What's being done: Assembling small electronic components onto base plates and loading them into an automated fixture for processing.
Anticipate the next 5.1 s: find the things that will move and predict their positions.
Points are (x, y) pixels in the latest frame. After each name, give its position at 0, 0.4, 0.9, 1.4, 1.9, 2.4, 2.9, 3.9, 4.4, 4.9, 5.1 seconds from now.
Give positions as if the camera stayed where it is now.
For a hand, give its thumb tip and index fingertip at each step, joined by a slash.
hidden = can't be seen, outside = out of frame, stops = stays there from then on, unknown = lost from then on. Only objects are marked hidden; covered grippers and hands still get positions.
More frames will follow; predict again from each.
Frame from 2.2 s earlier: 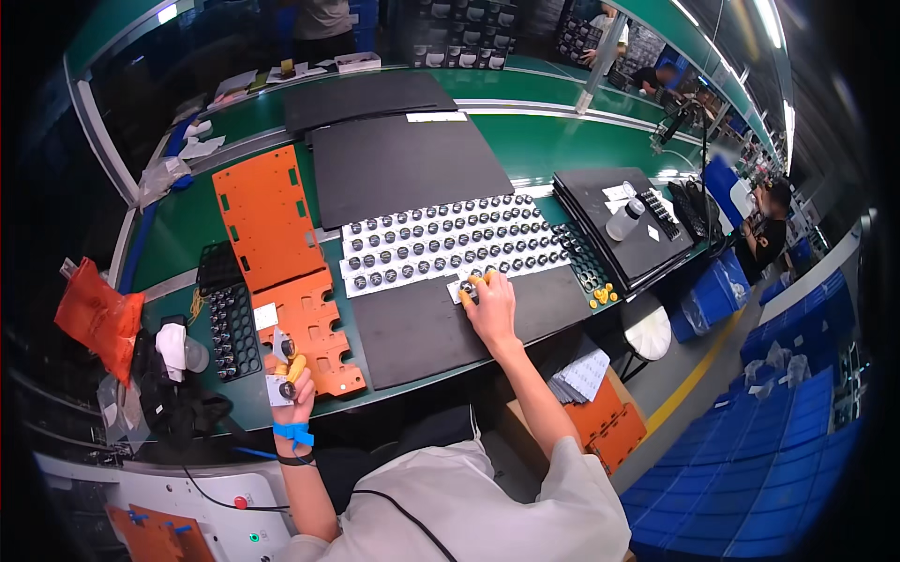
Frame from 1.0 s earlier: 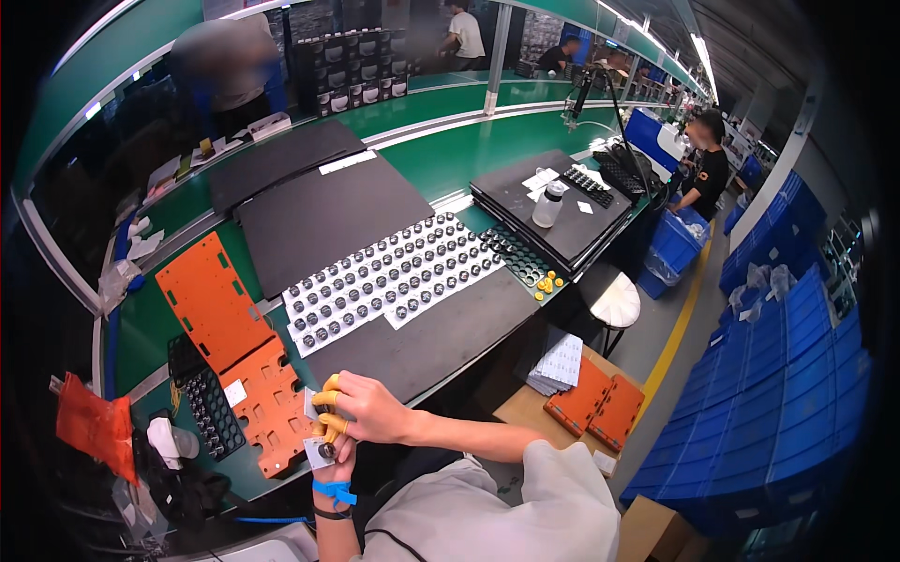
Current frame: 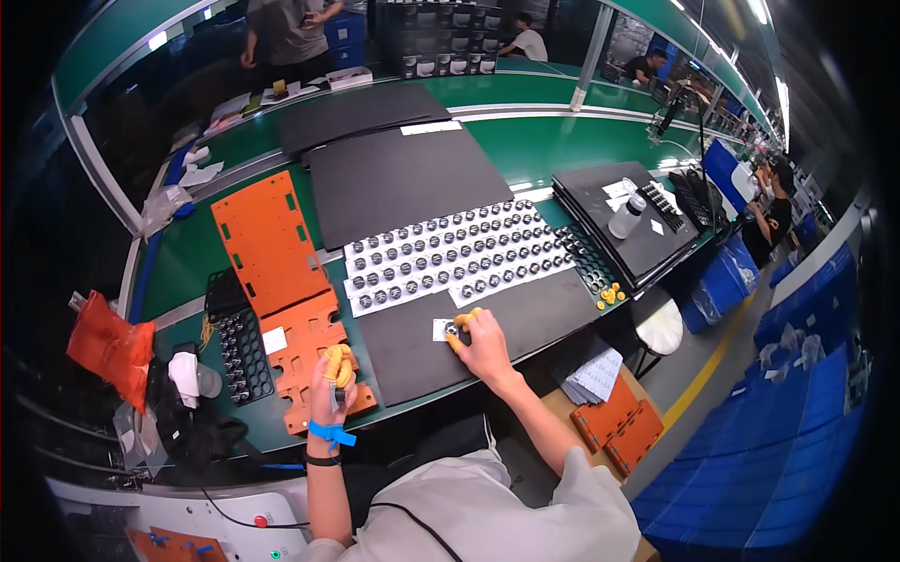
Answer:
white base plate with round black component: (447, 330) (448, 304) (449, 298) stops
white base plate with round black component: (337, 396) (332, 395) (331, 396) (351, 385) (432, 306) stops
white square base plate: (274, 339) (274, 339) (274, 339) (274, 339) (274, 339) (274, 339) (276, 333) (415, 312) stops
left hand: (325, 355)/(344, 350) (318, 356)/(337, 351) (320, 358)/(341, 352) (340, 350)/(364, 339) (281, 353)/(268, 351) (272, 347)/(263, 350) (265, 332)/(263, 342) (329, 362)/(324, 353) (326, 365)/(327, 355) (327, 367)/(316, 355) (340, 372)/(293, 342)
right hand: (451, 336)/(459, 322) (455, 310)/(457, 294) (455, 305)/(459, 289) (358, 393)/(355, 369) (436, 310)/(438, 294) (438, 308)/(442, 289) (423, 314)/(427, 283) (421, 314)/(422, 299) (421, 311)/(424, 291) (414, 210)/(423, 194) (415, 159)/(440, 151)

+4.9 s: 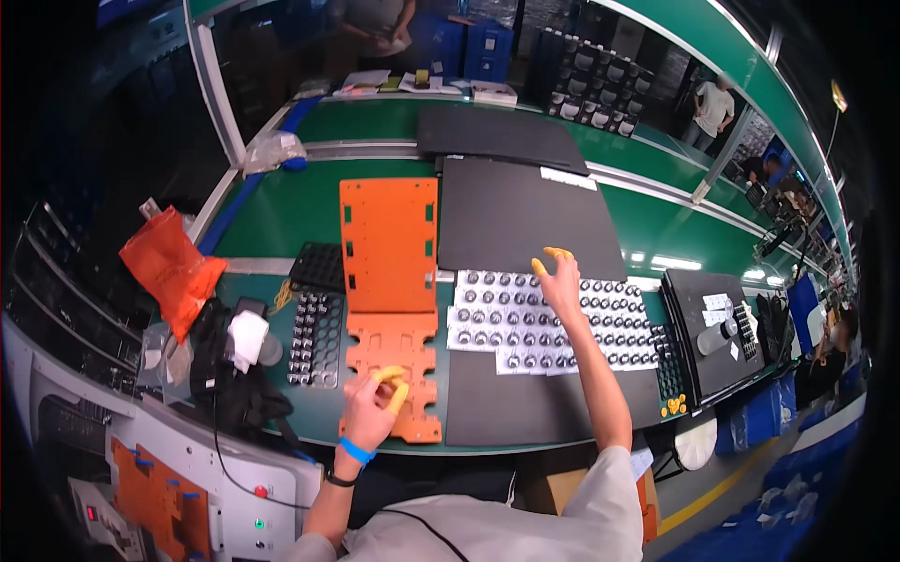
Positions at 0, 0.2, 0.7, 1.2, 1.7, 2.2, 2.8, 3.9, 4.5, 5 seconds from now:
small white base plate: (589, 184) (589, 184) (589, 184) (589, 184) (589, 184) (587, 185) (567, 210) (439, 363) (473, 309) (485, 296)
small white base plate: (575, 180) (575, 180) (575, 180) (571, 184) (567, 189) (559, 196) (559, 196) (559, 196) (558, 203) (513, 217)
small white base plate: (562, 176) (562, 176) (562, 176) (558, 177) (551, 189) (542, 194) stops
small white base plate: (548, 173) (548, 173) (548, 173) (548, 173) (537, 187) (525, 192) stops
left hand: (402, 389)/(396, 373) (412, 397)/(376, 351) (418, 402)/(383, 349) (413, 393)/(382, 347) (417, 401)/(388, 350) (418, 403)/(387, 348) (419, 404)/(381, 356) (439, 309)/(470, 323) (484, 280)/(500, 290) (484, 259)/(512, 275)
right hand: (535, 261)/(548, 249) (547, 208)/(572, 208) (545, 180)/(583, 181) (549, 178)/(569, 175) (540, 190)/(557, 185) (569, 186)/(583, 185) (566, 210)/(571, 207) (470, 320)/(474, 310) (560, 210)/(561, 207) (520, 229)/(525, 223)

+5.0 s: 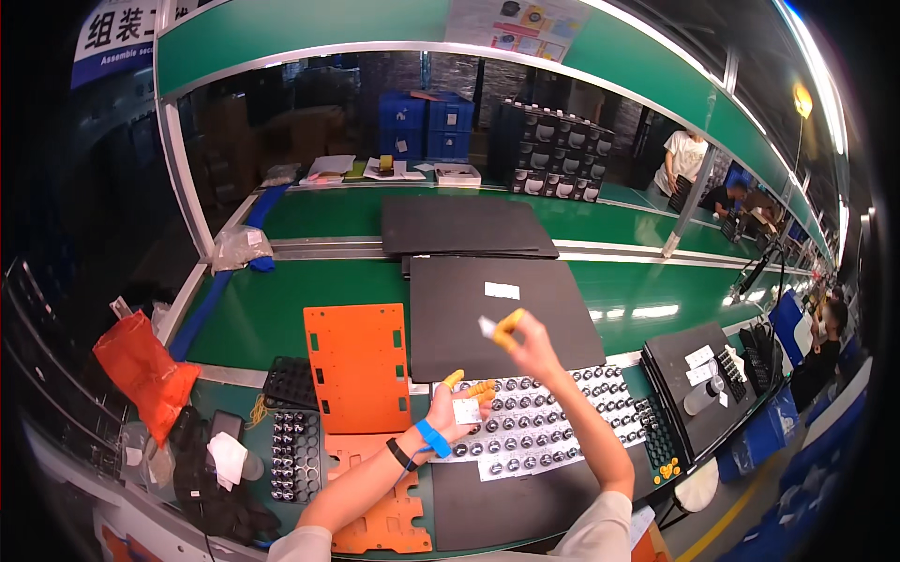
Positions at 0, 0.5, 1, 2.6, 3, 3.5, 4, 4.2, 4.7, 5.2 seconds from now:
small white base plate: (488, 327) (470, 412) hidden hidden hidden hidden hidden hidden hidden hidden
small white base plate: (510, 292) (515, 294) (455, 397) hidden hidden hidden hidden hidden hidden hidden
small white base plate: (494, 289) (494, 289) (481, 321) (464, 405) (463, 403) (461, 405) (464, 411) (473, 407) (463, 413) (484, 424)
black foam sheet: (501, 315) (501, 315) (501, 315) (501, 315) (507, 318) (502, 313) (506, 303) (519, 295) (475, 244) (482, 231)
left hand: (461, 371)/(491, 383) (470, 384)/(485, 404) (450, 369)/(477, 380) (462, 377)/(490, 387) (462, 374)/(475, 392) (460, 377)/(473, 393) (470, 385)/(485, 400) (472, 385)/(488, 400) (470, 390)/(489, 403) (486, 401)/(512, 416)
right hand: (497, 338)/(501, 332) (513, 298)/(514, 286) (489, 328)/(488, 325) (519, 348)/(520, 341) (583, 347)/(611, 338) (592, 332)/(610, 331) (627, 305)/(619, 305) (629, 298)/(622, 299) (594, 261)/(579, 265) (555, 246)/(547, 243)

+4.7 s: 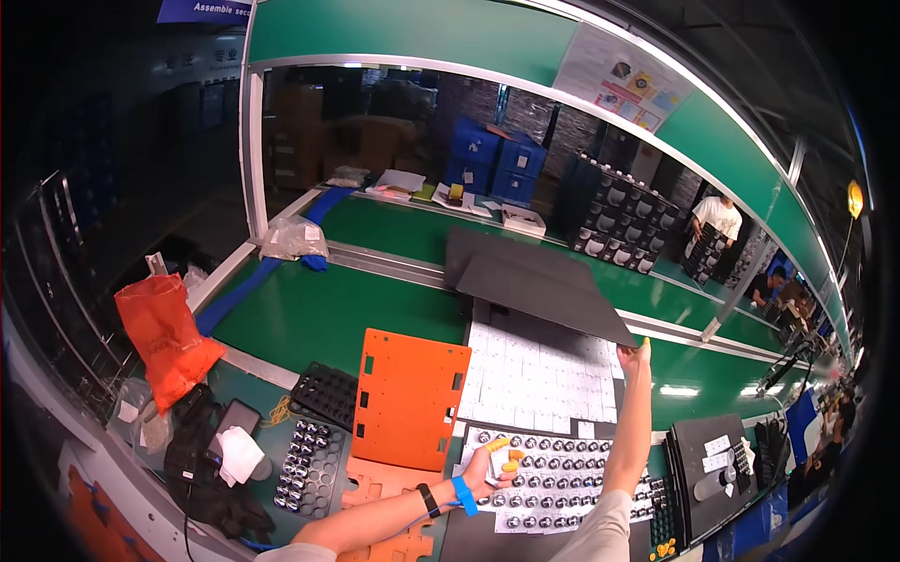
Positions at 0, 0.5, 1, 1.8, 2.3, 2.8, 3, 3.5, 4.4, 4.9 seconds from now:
small white base plate: (499, 462) (518, 479) (513, 478) hidden hidden hidden hidden hidden hidden hidden
black foam sheet: (541, 292) (551, 282) (541, 276) stops
small white base plate: (585, 429) hidden hidden (513, 482) (471, 499) (470, 505) hidden hidden hidden hidden
small white base plate: hidden hidden hidden (618, 400) (618, 400) (619, 404) (600, 412) (475, 508) (471, 512) hidden
left hand: (511, 441)/(527, 457) (525, 456)/(547, 475) (521, 458)/(543, 473) (527, 457)/(541, 478) (486, 473)/(506, 490) (477, 481)/(497, 498) (480, 472)/(506, 486) (483, 483)/(504, 500) (473, 481)/(498, 495) (455, 496)/(477, 506)
right hand: (651, 333)/(635, 334) (618, 310)/(611, 305) (573, 314)/(582, 310) (599, 414)/(599, 414) (595, 417)/(596, 415) (618, 400)/(621, 400) (594, 412)/(595, 409) (575, 416)/(577, 413) (559, 411)/(563, 407) (480, 519)/(475, 497)

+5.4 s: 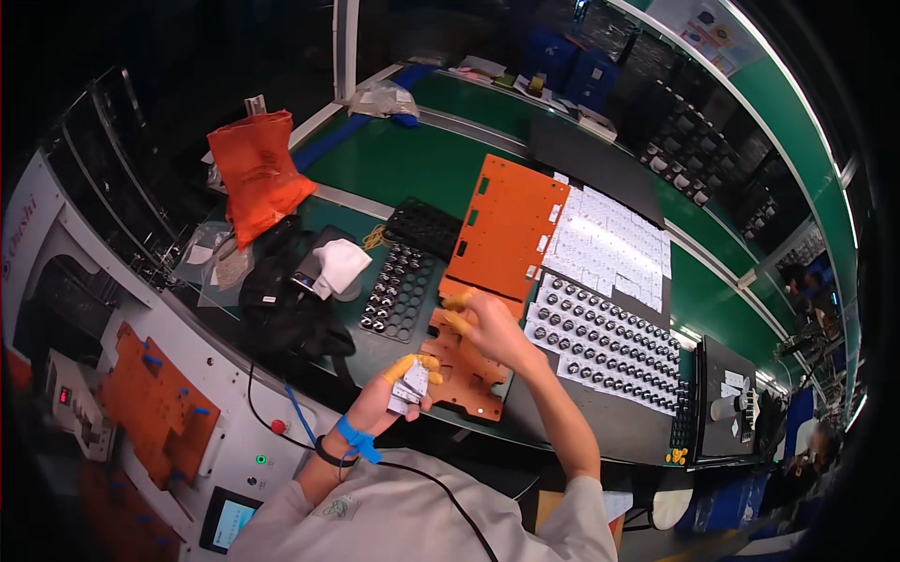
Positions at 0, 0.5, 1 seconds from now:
left hand: (406, 356)/(437, 364) (359, 369)/(382, 362) (367, 365)/(394, 363)
right hand: (453, 315)/(452, 305) (417, 265)/(423, 265) (415, 261)/(423, 260)

